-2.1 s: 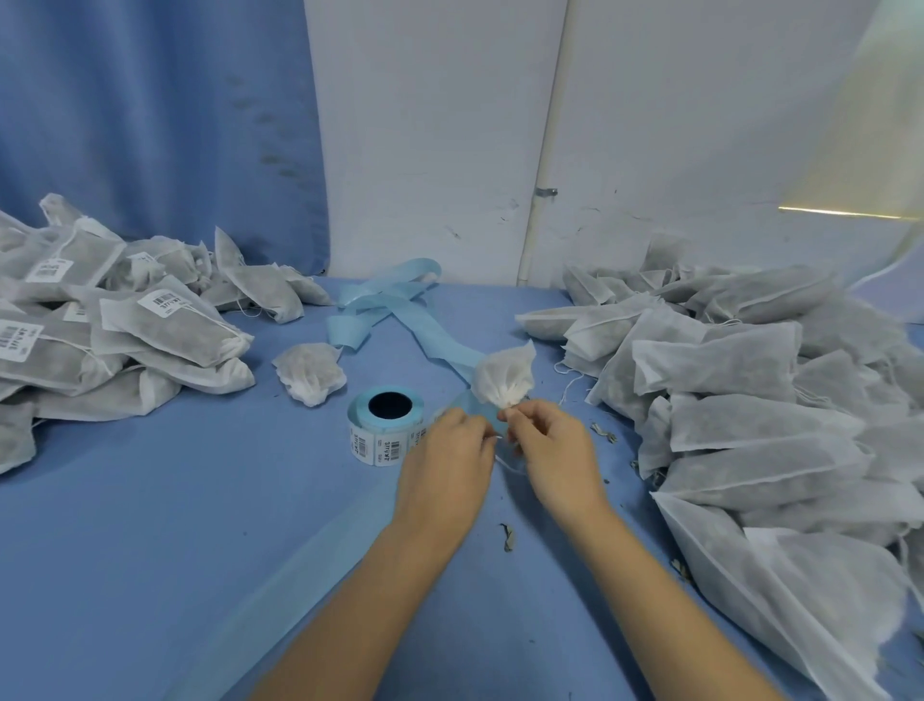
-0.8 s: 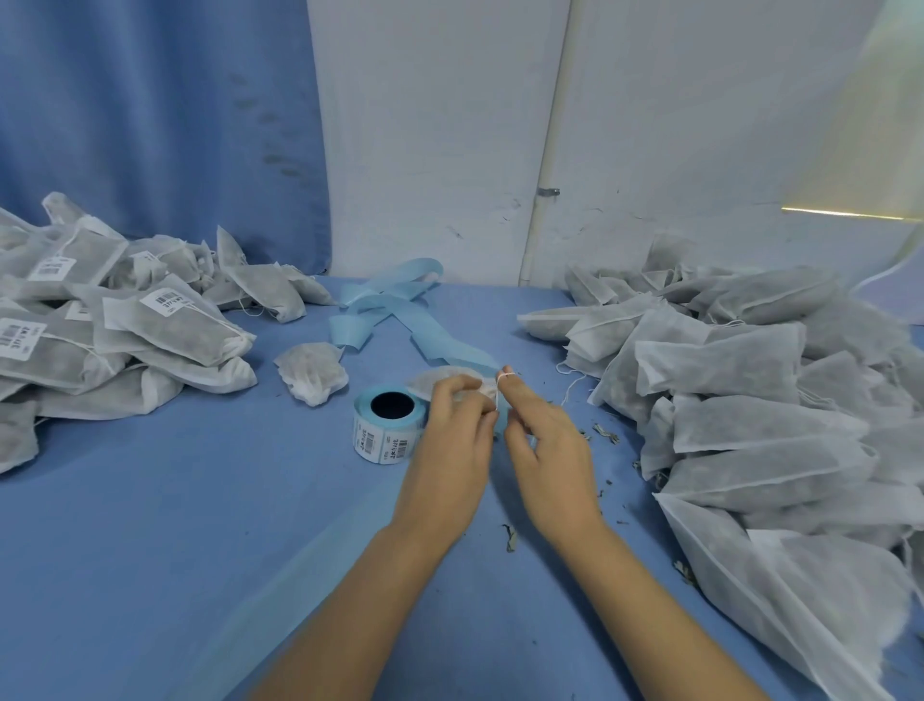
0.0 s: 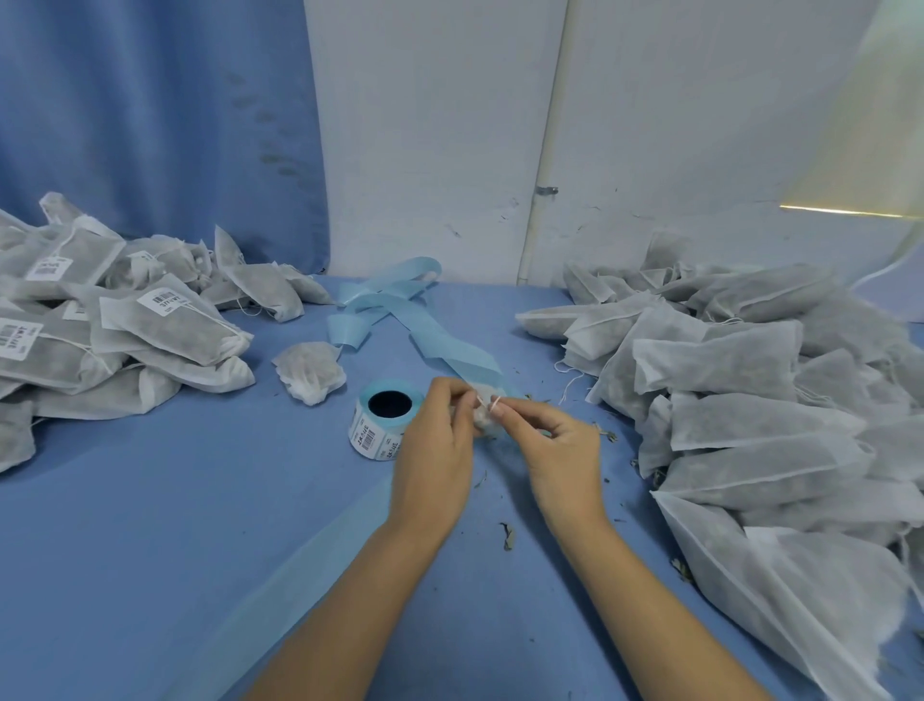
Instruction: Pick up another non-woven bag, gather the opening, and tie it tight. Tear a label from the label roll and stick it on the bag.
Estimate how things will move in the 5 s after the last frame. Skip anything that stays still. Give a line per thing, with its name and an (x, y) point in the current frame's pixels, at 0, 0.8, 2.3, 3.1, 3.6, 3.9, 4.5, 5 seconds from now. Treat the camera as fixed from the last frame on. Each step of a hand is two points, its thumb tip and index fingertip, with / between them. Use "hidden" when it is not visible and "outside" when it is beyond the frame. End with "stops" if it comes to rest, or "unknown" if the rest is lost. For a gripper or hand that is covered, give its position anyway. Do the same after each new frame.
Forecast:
white non-woven drawstring bag: (482, 406) (460, 383) (471, 399) (468, 370) (463, 364) (456, 366) (438, 364) (457, 395)
white barcode label: hidden hidden hidden (462, 453) (462, 453) (462, 453) (462, 453) (485, 432)
left hand: (469, 391)/(479, 399) (477, 399)/(494, 401) (448, 431)/(465, 404) (409, 361)/(422, 339) (461, 398)/(429, 342) (468, 363)/(449, 350) (447, 352)/(435, 352) (455, 392)/(453, 388)
right hand: (492, 406)/(490, 398) (498, 408)/(499, 414) (530, 388)/(533, 396) (491, 394)/(497, 397) (500, 380)/(504, 387) (493, 385)/(495, 392) (475, 403)/(479, 412) (478, 442)/(482, 445)

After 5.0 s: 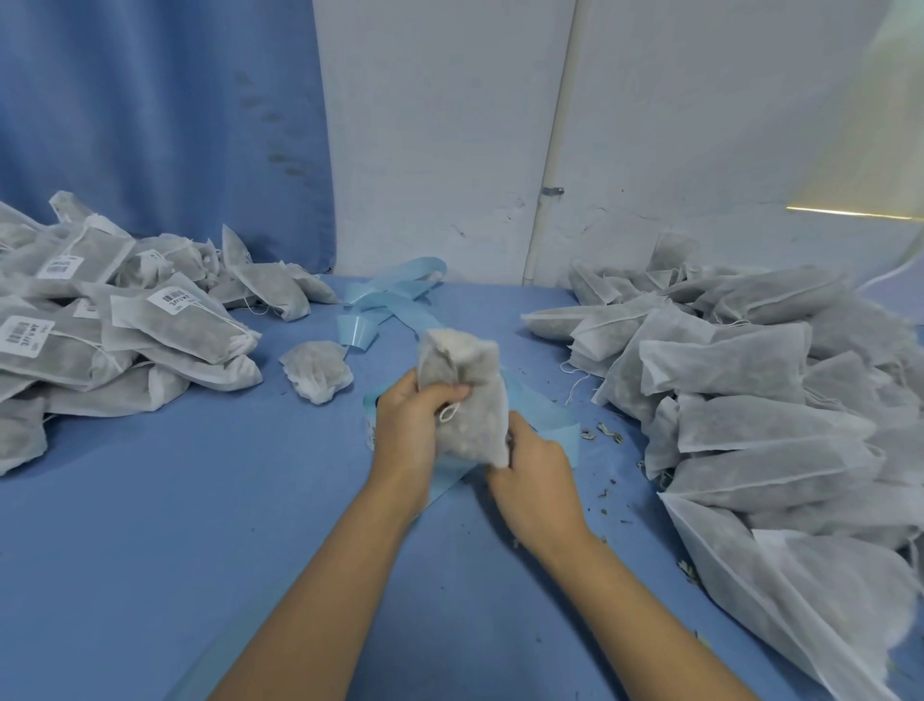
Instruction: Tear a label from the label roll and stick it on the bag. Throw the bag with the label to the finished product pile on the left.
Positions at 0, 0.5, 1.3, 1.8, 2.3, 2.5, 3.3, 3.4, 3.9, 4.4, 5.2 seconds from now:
white non-woven drawstring bag: (465, 395) (469, 452) (476, 455) (469, 438) (464, 396) (462, 393) (465, 387) (462, 392) (509, 364) (495, 370) (304, 321)
white barcode label: (492, 433) (511, 416) (519, 415) (532, 402) (535, 408) (516, 418) (495, 423) (491, 425) (524, 402) (505, 406) hidden
left hand: (463, 392)/(460, 388) (448, 442)/(454, 455) (466, 448)/(489, 448) (452, 436)/(465, 434) (466, 386)/(463, 369) (471, 386)/(464, 365) (476, 386)/(473, 370) (471, 383)/(467, 370) (513, 410)/(512, 395) (492, 414)/(500, 404) (464, 391)/(464, 348)
right hand: (484, 442)/(489, 445) (524, 422)/(516, 398) (524, 408)/(515, 405) (552, 403)/(546, 398) (552, 404)/(573, 371) (530, 411)/(553, 365) (468, 420)/(523, 363) (462, 422)/(532, 362) (506, 392)/(509, 395) (517, 387)/(499, 392) (539, 411)/(533, 391)

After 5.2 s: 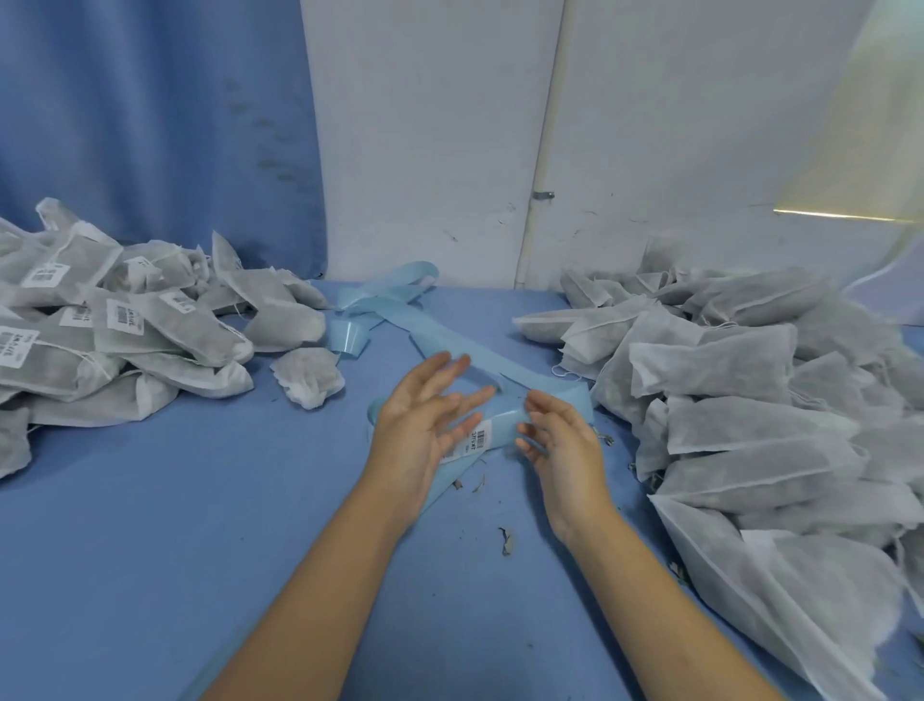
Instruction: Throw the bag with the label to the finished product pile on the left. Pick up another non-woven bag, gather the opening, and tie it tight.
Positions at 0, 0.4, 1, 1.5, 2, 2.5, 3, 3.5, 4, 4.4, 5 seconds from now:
white non-woven drawstring bag: (603, 332) (603, 332) (598, 329) (552, 305) (481, 362) (538, 361) (526, 356) (499, 363) (492, 378) (463, 361) (475, 353)
left hand: (454, 396)/(454, 353) (497, 364)/(513, 344) (497, 371)/(509, 352) (495, 364)/(488, 354) (490, 380)/(487, 384) (509, 431)/(506, 350) (550, 408)/(504, 326) (470, 374)/(478, 364) (451, 363)/(449, 399) (488, 365)/(500, 386) (496, 374)/(497, 380)
right hand: (530, 414)/(524, 394) (562, 357)/(574, 340) (576, 360)/(585, 347) (548, 369)/(542, 341) (541, 393)/(529, 397) (495, 388)/(516, 370) (514, 414)/(509, 384) (545, 401)/(558, 352) (519, 377)/(518, 374) (508, 387)/(483, 368) (485, 391)/(502, 368)

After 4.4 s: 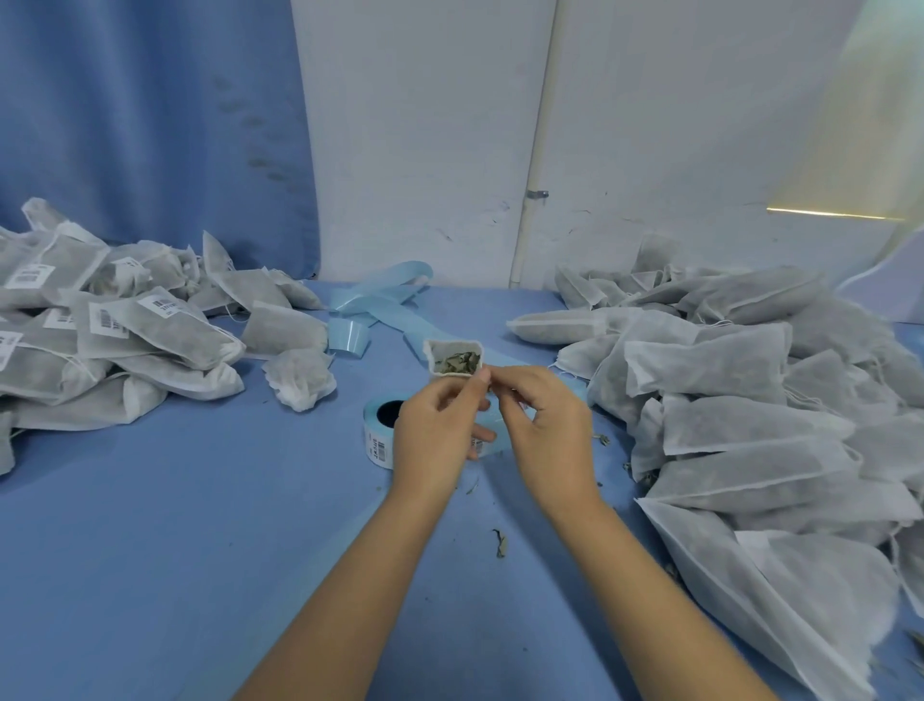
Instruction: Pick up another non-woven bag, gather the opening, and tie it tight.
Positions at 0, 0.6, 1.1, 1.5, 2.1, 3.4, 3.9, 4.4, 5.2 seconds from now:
white non-woven drawstring bag: (455, 361) (468, 353) (459, 363) (468, 363) (521, 380) (479, 373) (515, 348) (486, 371) (428, 373)
left hand: (481, 365)/(493, 386) (490, 375)/(490, 380) (458, 368)/(474, 375) (461, 385)/(474, 400) (476, 408)/(489, 387) (491, 408)/(485, 394) (515, 429)/(522, 431) (493, 415)/(491, 424) (482, 403)/(488, 374)
right hand: (502, 387)/(476, 368) (479, 392)/(495, 369) (452, 479)/(462, 459) (455, 489)/(452, 472) (509, 386)/(487, 396) (501, 403)/(491, 400) (505, 406)/(508, 406) (520, 393)/(515, 394) (500, 408)/(478, 381)

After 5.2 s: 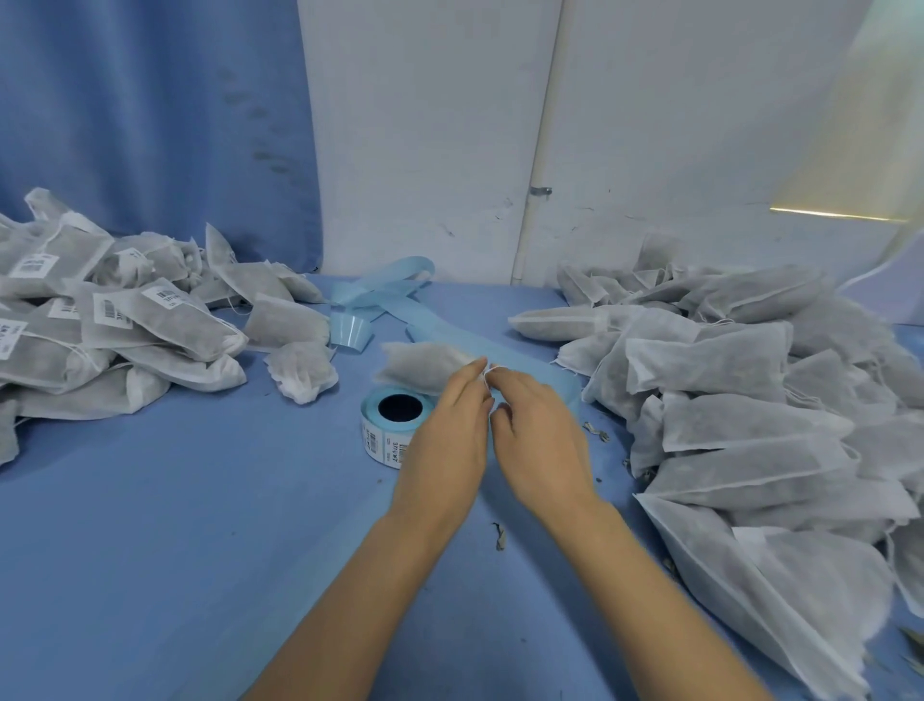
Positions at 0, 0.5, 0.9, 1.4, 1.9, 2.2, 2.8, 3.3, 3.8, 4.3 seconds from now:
white non-woven drawstring bag: (430, 367) (448, 364) (480, 386) (485, 399) (489, 400) (492, 392) (455, 368) (455, 372) (470, 391) (459, 371)
left hand: (484, 398)/(490, 369) (482, 382)/(501, 381) (494, 393)/(510, 407) (467, 373)/(480, 383) (484, 374)/(496, 381) (484, 378)/(499, 377) (481, 386)/(498, 386) (471, 384)/(486, 385) (440, 419)/(477, 382) (436, 374)/(458, 351)
right hand: (501, 402)/(479, 376) (502, 395)/(491, 341) (521, 380)/(514, 359) (501, 385)/(499, 377) (488, 395)/(489, 396) (498, 389)/(497, 401) (508, 376)/(504, 386) (514, 377)/(513, 380) (514, 369)/(527, 374) (513, 376)/(532, 379)

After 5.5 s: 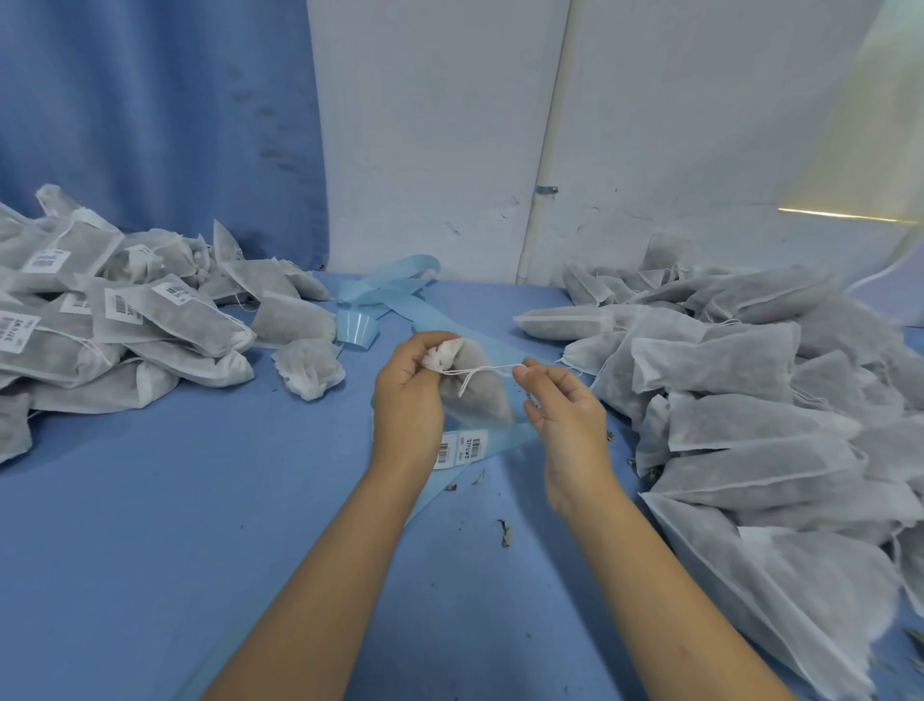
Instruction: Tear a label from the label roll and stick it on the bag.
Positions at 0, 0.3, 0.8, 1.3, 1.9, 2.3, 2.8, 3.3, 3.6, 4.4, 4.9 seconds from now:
white non-woven drawstring bag: (469, 382) (473, 361) (470, 380) (464, 360) (474, 376) (455, 369) (456, 396) (437, 457) (452, 459) (460, 473) (456, 469)
barcode label roll with blue backing strip: (389, 421) (389, 421) (389, 421) (389, 421) (389, 421) (389, 421) (389, 421) (411, 401) stops
white barcode label: (472, 447) hidden hidden hidden hidden hidden hidden (505, 427) (512, 421) (490, 422) (519, 416)
left hand: (438, 363)/(462, 342) (435, 340)/(439, 313) (476, 383)/(449, 336) (467, 359)/(454, 345) (480, 366)/(481, 371) (450, 348)/(449, 349) (444, 369)/(446, 366) (411, 425)/(416, 439) (428, 428)/(441, 421) (457, 460)/(477, 450) (450, 455)/(461, 455)
right hand: (514, 370)/(519, 375) (501, 374)/(510, 384) (533, 366)/(534, 372) (492, 375)/(497, 379) (509, 377)/(514, 382) (485, 387)/(512, 362) (483, 438)/(468, 432) (541, 412)/(524, 399) (550, 417)/(531, 401) (502, 428)/(493, 400) (532, 405)/(519, 393)

